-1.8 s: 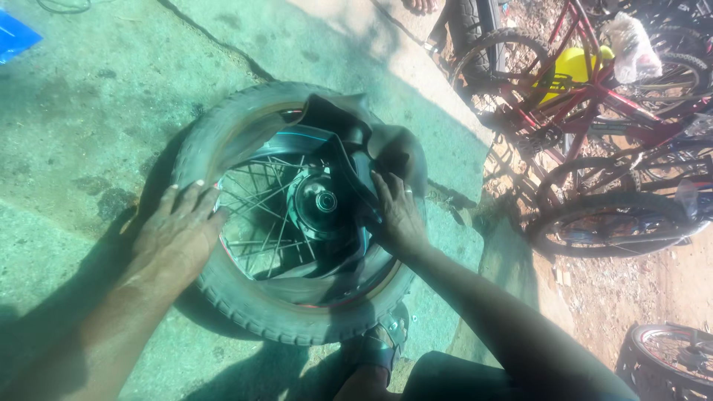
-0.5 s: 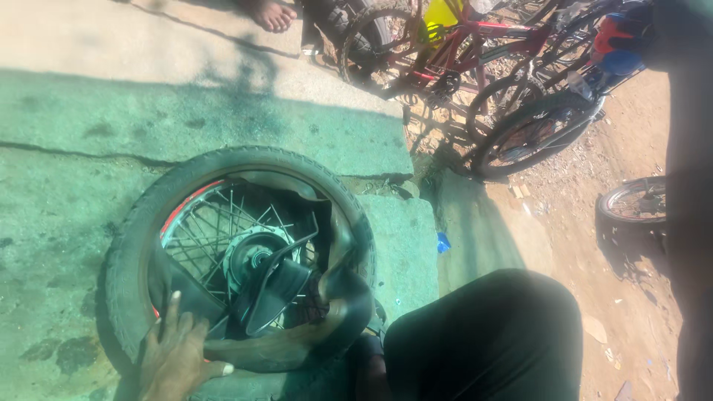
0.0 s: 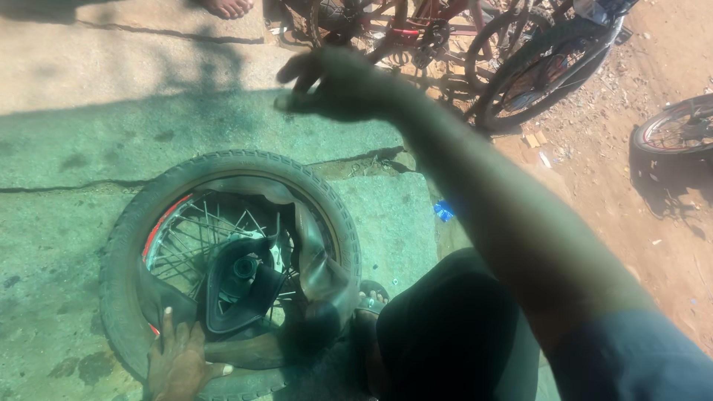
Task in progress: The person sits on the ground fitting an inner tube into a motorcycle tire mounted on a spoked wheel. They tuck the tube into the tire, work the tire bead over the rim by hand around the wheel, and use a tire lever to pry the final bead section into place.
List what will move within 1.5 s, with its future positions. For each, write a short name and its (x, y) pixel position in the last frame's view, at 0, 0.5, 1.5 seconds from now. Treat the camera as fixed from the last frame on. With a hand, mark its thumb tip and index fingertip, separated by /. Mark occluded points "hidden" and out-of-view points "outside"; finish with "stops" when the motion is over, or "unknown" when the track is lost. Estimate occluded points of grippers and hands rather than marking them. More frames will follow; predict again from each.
left hand: (229, 372)/(195, 322) (198, 344)/(191, 335) (225, 292)/(206, 281)
right hand: (289, 115)/(276, 77) (189, 196)/(181, 175) outside

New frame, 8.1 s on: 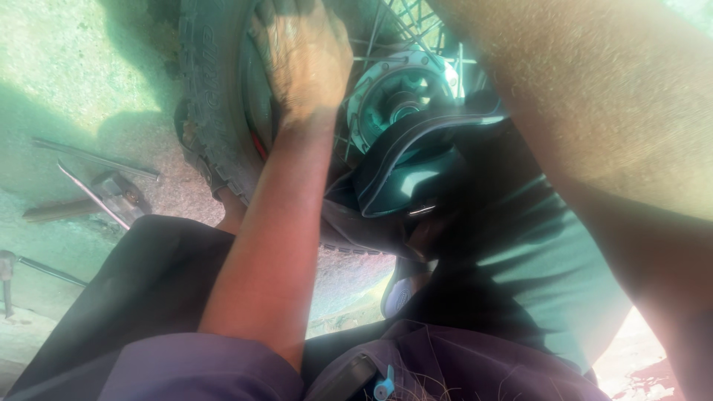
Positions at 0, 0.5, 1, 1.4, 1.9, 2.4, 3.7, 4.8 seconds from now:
spoked motorcycle wheel with tire: (384, 95) (389, 85) (412, 60) (402, 58) (417, 62) (388, 63) (422, 53) (426, 83)
black rubber inner tube: (407, 173) (405, 171) (508, 118) stops
left hand: (325, 18)/(308, 9) (325, 10)/outside (381, 13)/outside (33, 254)/outside (215, 148)/(198, 129) (236, 28)/(214, 25) (209, 41)/(232, 59) (218, 49)/(235, 64)

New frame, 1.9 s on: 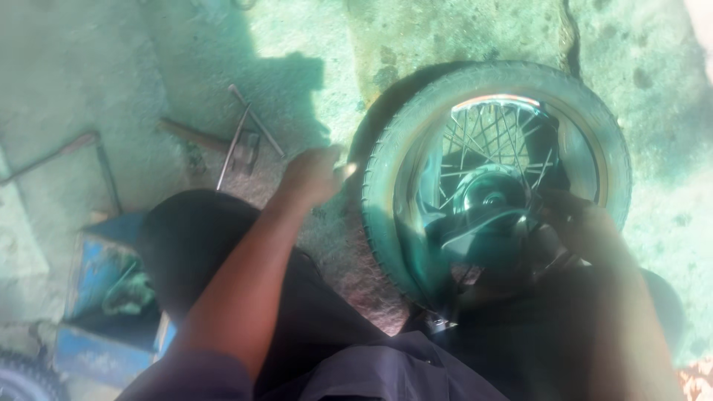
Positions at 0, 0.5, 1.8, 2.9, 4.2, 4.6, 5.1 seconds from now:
spoked motorcycle wheel with tire: (496, 192) (472, 185) (495, 191) (483, 212) (484, 210) (492, 209) (497, 207)
left hand: (347, 165)/(338, 151) (401, 117)/(381, 110) (379, 113)/(371, 131) (382, 120)/(374, 134) stops
right hand: (544, 211)/(544, 191) outside (594, 359)/(588, 347) (407, 178)/(409, 179) (407, 178)/(407, 181) (409, 168)/(410, 168) (410, 164)/(409, 172)

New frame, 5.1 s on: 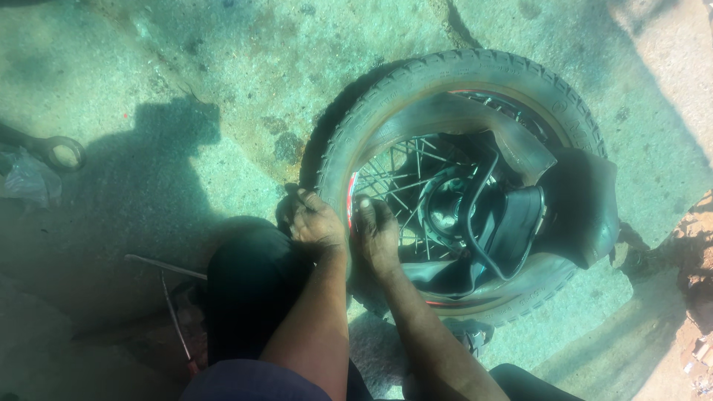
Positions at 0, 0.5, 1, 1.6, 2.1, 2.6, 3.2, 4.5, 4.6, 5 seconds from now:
left hand: (299, 179)/(303, 189) (299, 179)/(304, 190) (298, 179)/(295, 190) (325, 152)/(300, 147) (323, 152)/(299, 155) (324, 158)/(302, 161) (326, 158)/(304, 163) stops
right hand: (355, 203)/(358, 205) (357, 204)/(360, 205) (352, 216)/(356, 203) (365, 202)/(359, 204) (347, 204)/(348, 202) (347, 206)/(349, 213) (343, 208)/(353, 197) (363, 196)/(349, 203) (358, 204)/(350, 206) (350, 206)/(343, 212)

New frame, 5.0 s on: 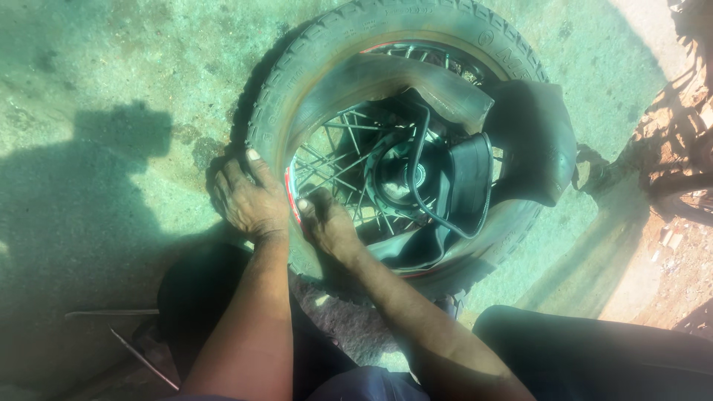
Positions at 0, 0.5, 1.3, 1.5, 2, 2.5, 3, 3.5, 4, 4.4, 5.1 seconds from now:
spoked motorcycle wheel with tire: (403, 150) (407, 152) (407, 149) (400, 152) (392, 157) (398, 156) (401, 153) (404, 145) (404, 158) (405, 150) (417, 169)
black rubber inner tube: (492, 162) (492, 162) (492, 162) (492, 162) (489, 158) (513, 181) (518, 186) (467, 200) (481, 182) (481, 191) (491, 203)
left hand: (255, 153)/(239, 164) (256, 153)/(240, 161) (255, 155)/(238, 162) (252, 150)/(235, 159) (246, 106)/(228, 111) (353, 206)/(332, 170) (353, 280)/(353, 221) (336, 262)/(344, 238) (384, 272)/(364, 238) (399, 255)/(385, 246) (438, 275)/(412, 268)
right hand: (301, 193)/(297, 199) (299, 191)/(300, 196) (304, 201)/(306, 199) (302, 210)/(307, 196) (440, 236)/(448, 183) (614, 127)/(619, 133) (616, 134)/(640, 135) (347, 209)/(357, 166) (369, 211)/(368, 192) (383, 209)/(374, 188) (392, 235)/(377, 207)

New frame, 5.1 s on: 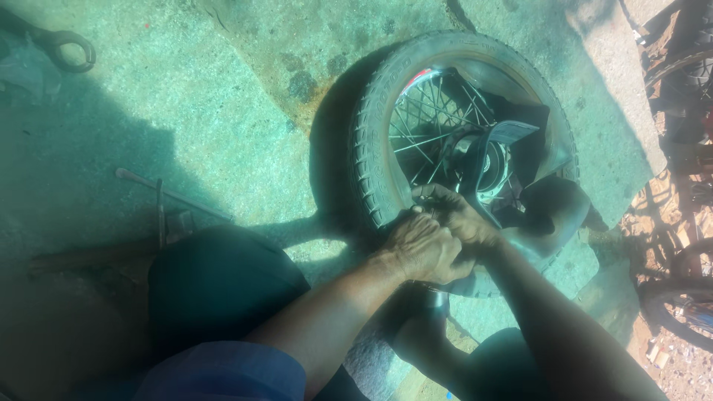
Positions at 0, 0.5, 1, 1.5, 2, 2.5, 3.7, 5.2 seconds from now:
spoked motorcycle wheel with tire: (466, 162) (464, 155) (460, 158) (451, 162) (447, 160) (439, 157) stops
black rubber inner tube: (529, 189) (525, 187) (524, 203) (523, 210) (525, 208) (500, 208) (518, 201) (514, 186)
left hand: (464, 263)/(437, 257) (455, 258)/(454, 243) (340, 223)/(403, 181) (328, 204)/(357, 194) (322, 154)/(366, 168) (347, 142)/(365, 132) (462, 246)/(437, 205) (461, 195)/(454, 183)
right hand: (426, 221)/(416, 199) (418, 205)/(413, 200) (392, 249)/(397, 218) (371, 256)/(379, 249) (430, 234)/(428, 224) (548, 205)/(550, 202) (499, 231)/(491, 212) (506, 233)/(500, 214)

